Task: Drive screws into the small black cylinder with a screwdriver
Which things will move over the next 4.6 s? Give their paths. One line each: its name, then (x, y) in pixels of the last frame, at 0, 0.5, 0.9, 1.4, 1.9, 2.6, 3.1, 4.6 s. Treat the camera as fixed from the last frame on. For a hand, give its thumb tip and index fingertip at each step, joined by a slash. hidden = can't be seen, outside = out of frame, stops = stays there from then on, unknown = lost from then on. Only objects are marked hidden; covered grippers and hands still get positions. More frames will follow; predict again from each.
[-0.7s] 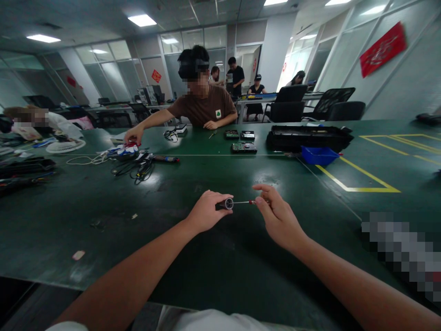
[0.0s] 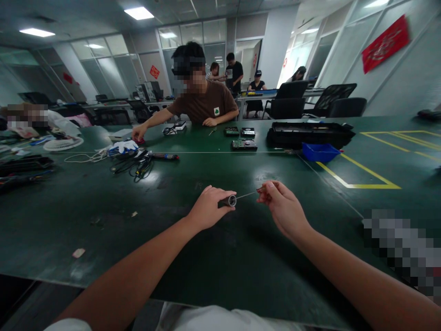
small black cylinder: (229, 201) (228, 201) (227, 201) (228, 202) (228, 203) (229, 204) (228, 202) (209, 181)
left hand: (234, 209)/(237, 195) (233, 209)/(236, 195) (233, 209)/(235, 196) (233, 210)/(235, 196) (234, 211)/(236, 197) (234, 212)/(236, 197) (233, 210)/(236, 196) (214, 185)/(214, 182)
right hand: (267, 182)/(263, 186) (259, 190)/(256, 190) (268, 188)/(264, 189) (266, 190)/(263, 190) (263, 194)/(259, 194) (262, 193)/(259, 194) (264, 190)/(261, 192) (258, 194)/(256, 195)

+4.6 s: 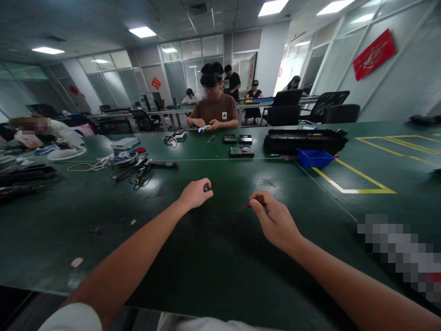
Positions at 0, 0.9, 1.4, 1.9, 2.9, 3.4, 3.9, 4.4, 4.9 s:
small black cylinder: (207, 188) hidden hidden (41, 221) (42, 222) (65, 213) (87, 205) (209, 201) (230, 210)
red-handled screwdriver: (249, 205) (247, 205) (245, 207) (245, 207) (244, 209) (244, 209) (244, 211) (248, 198) (258, 200)
right hand: (252, 201)/(250, 202) (251, 200)/(248, 202) (249, 201)/(247, 204) (248, 202)/(246, 204) (246, 204)/(244, 207) (246, 205)/(244, 207) (243, 206)/(242, 206) (249, 204)/(244, 197) (264, 196)/(261, 192)

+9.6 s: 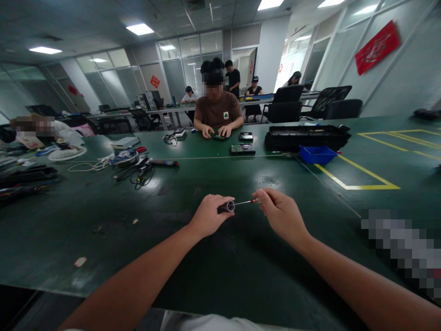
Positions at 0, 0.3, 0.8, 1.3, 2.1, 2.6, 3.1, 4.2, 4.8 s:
right hand: (257, 191)/(252, 198) (260, 196)/(251, 191) (259, 195)/(252, 189) (256, 193)/(249, 197) stops

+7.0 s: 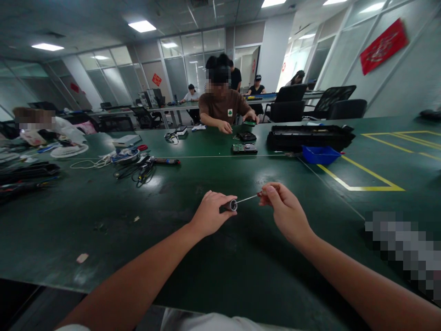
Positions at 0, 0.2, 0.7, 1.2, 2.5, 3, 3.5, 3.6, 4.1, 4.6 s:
right hand: (266, 186)/(261, 191) (262, 191)/(258, 195) (259, 192)/(256, 194) (259, 192)/(256, 195) (260, 193)/(257, 196) (258, 195)/(255, 196) (257, 195)/(254, 196) (257, 195)/(254, 196) (259, 192)/(255, 195) (265, 191)/(260, 193)

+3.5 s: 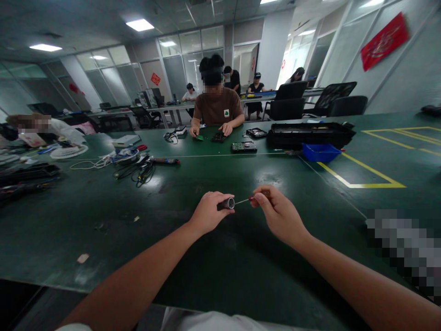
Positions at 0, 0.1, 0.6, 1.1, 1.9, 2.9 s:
left hand: (233, 211)/(235, 197) (233, 211)/(235, 197) (234, 211)/(236, 197) (234, 212)/(236, 198) (234, 209)/(233, 196) (236, 211)/(236, 208)

